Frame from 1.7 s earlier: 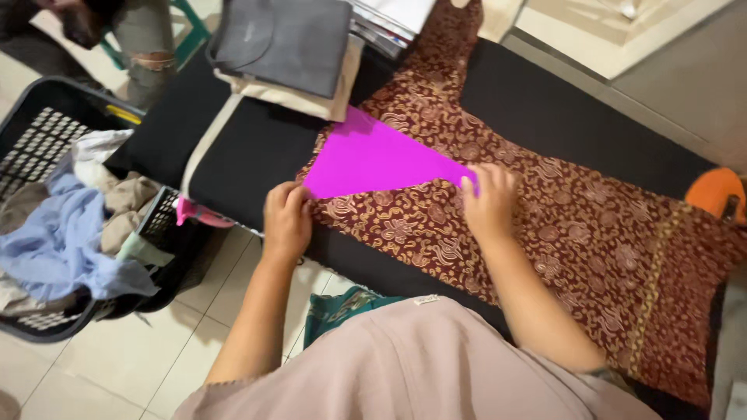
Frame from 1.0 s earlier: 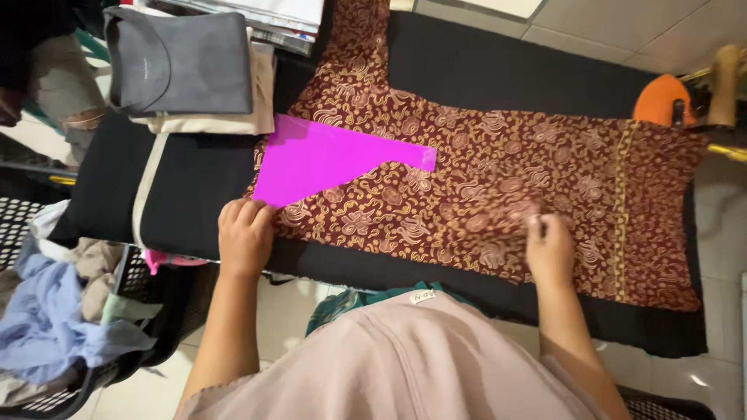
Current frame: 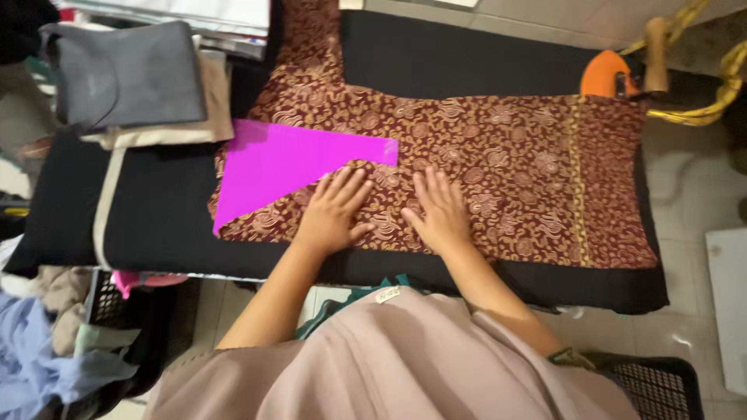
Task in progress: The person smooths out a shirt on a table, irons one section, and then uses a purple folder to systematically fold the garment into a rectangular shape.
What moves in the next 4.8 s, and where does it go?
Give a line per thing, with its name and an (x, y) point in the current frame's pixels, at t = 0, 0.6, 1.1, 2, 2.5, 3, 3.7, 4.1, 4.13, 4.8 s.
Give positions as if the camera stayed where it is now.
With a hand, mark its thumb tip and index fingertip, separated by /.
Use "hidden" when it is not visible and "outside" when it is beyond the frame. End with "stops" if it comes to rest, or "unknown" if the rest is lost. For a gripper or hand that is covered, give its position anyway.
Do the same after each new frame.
maroon batik shirt: (438, 169) (431, 171) (437, 171) (435, 173) (440, 170) (442, 174) (454, 169) (454, 174) (451, 172) (448, 179)
left hand: (377, 229)/(371, 185) (399, 211)/(391, 175) (422, 241)/(432, 231) (418, 241)/(423, 237) (443, 237)/(455, 216) (427, 242)/(444, 209) (433, 231)/(437, 205) (320, 193)/(301, 168) (319, 191)/(299, 165) (304, 72)/(277, 85)
right hand: (407, 211)/(423, 176) (430, 196)/(445, 171) (477, 272)/(470, 249) (492, 264)/(480, 256) (485, 220)/(490, 202) (490, 232)/(466, 219) (441, 214)/(446, 179) (460, 215)/(477, 180) (463, 213)/(479, 180) (532, 122)/(538, 110)

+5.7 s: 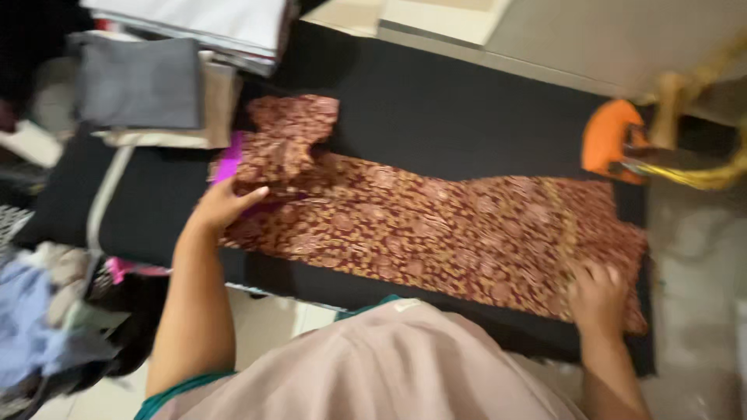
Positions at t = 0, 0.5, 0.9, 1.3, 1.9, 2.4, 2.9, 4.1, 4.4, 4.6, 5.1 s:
maroon batik shirt: (432, 231) (419, 231) (399, 228) (398, 228) (407, 236) (413, 238) (402, 233) (399, 230) stops
left hand: (267, 192)/(263, 175) (231, 208)/(218, 177) (332, 204)/(338, 203) (353, 203)/(342, 203) (383, 167)/(370, 171) stops
right hand: (577, 285)/(568, 262) (608, 297)/(603, 286) (626, 295)/(617, 288) (655, 250)/(654, 248) (615, 211)/(622, 217) (620, 221)/(624, 224) (571, 229)/(573, 214) (641, 219)/(646, 223) (646, 221)/(653, 226) (627, 221)/(631, 231) (637, 213)/(636, 225)

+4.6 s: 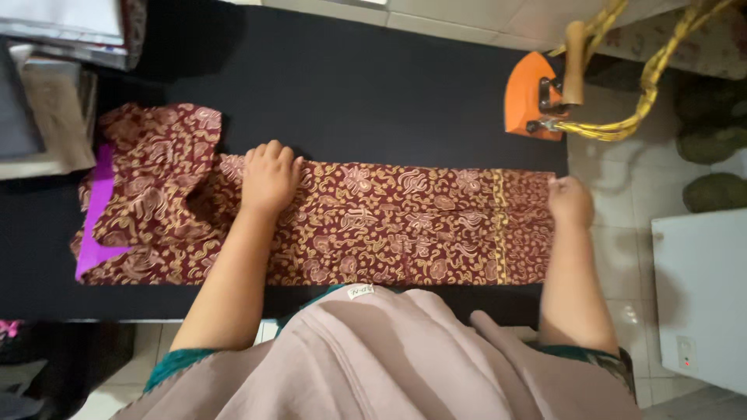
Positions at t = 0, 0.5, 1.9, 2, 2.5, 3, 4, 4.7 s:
maroon batik shirt: (327, 222) (332, 224) (322, 217) (325, 219) (354, 216) (350, 219) (345, 221) (359, 220)
left hand: (302, 160)/(287, 164) (300, 159)/(288, 165) (373, 225)/(371, 225) (372, 228)/(370, 228) (354, 254)/(369, 213) (368, 216)/(367, 213) (375, 237)/(390, 224) (433, 238)/(437, 236)
right hand: (553, 176)/(557, 184) (562, 164)/(562, 175) (556, 216)/(562, 217) (565, 216)/(570, 215) (589, 223)/(593, 220) (554, 254)/(553, 237) (555, 252)/(553, 245) (500, 171)/(502, 168)

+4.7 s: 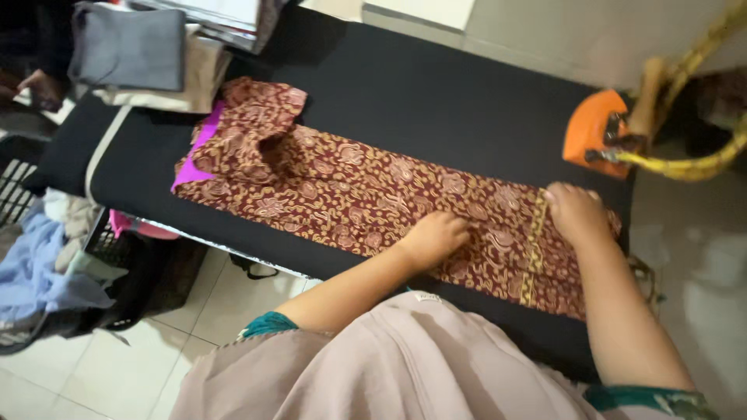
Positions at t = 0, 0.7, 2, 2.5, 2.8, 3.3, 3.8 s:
left hand: (458, 239)/(463, 238) (416, 216)/(419, 216) (405, 212)/(403, 210) (341, 182)/(345, 180) (411, 216)/(416, 208) (434, 234)/(435, 232) (468, 238)/(465, 188)
right hand: (546, 196)/(550, 195) (466, 246)/(463, 234) (469, 251)/(471, 243) (549, 266)/(553, 262) (589, 276)/(601, 276) (591, 285)/(607, 271) (477, 214)/(484, 185)

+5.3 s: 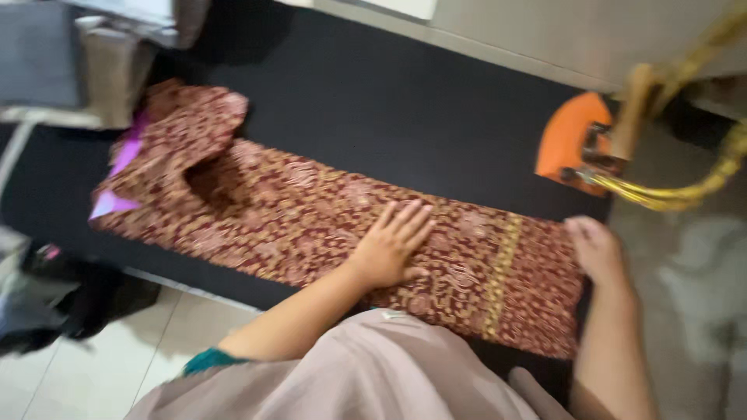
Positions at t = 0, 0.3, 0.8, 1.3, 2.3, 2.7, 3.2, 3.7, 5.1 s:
maroon batik shirt: (350, 236) (345, 232) (327, 230) (323, 225) stops
orange iron: (584, 141) (584, 141) (584, 141) (584, 141) (432, 228) (323, 189) (438, 234) (538, 263) (575, 237)
left hand: (426, 275)/(436, 222) (430, 277)/(440, 226) (375, 228)/(360, 196) (357, 222)/(327, 183) (279, 195)/(269, 165) (189, 218)/(194, 188) (202, 201)/(184, 166) (205, 199)/(189, 171) (357, 261)/(372, 244)
right hand: (569, 225)/(567, 226) (562, 238)/(568, 234) (520, 240)/(545, 220) (634, 126)/(654, 128) (434, 213)/(439, 192) (313, 168)/(325, 154) (445, 211)/(451, 205) (553, 249)/(541, 238) (596, 227)/(593, 238)

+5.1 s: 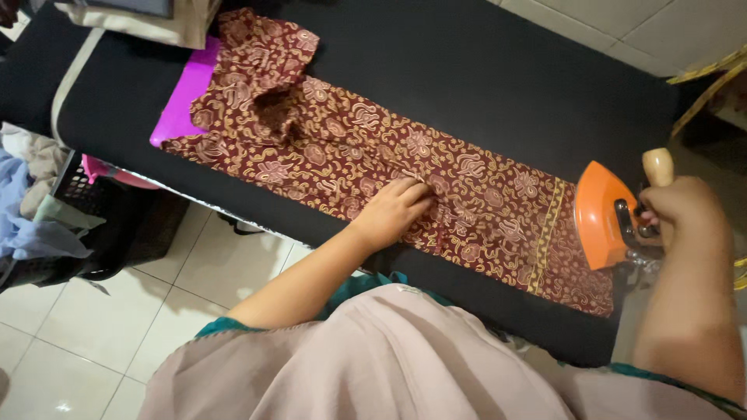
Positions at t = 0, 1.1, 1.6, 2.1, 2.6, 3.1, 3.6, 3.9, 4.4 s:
purple plastic folder: (186, 93) (197, 84) (189, 94) (192, 103) (199, 110) stops
orange iron: (614, 215) (434, 196) (485, 182) (530, 169) (569, 159) stops
stack of folded gray and beige clothes: (134, 14) (134, 14) (134, 14) (134, 14) (134, 14) outside outside outside outside
left hand: (415, 214)/(432, 198) (199, 136)/(190, 115) (184, 127)/(165, 117) (185, 126)/(182, 122) (86, 4)/(131, 48) outside/(98, 16) outside/(108, 3) outside (134, 77)/(152, 95)
right hand: (643, 201)/(639, 212) (444, 136)/(442, 171) unknown

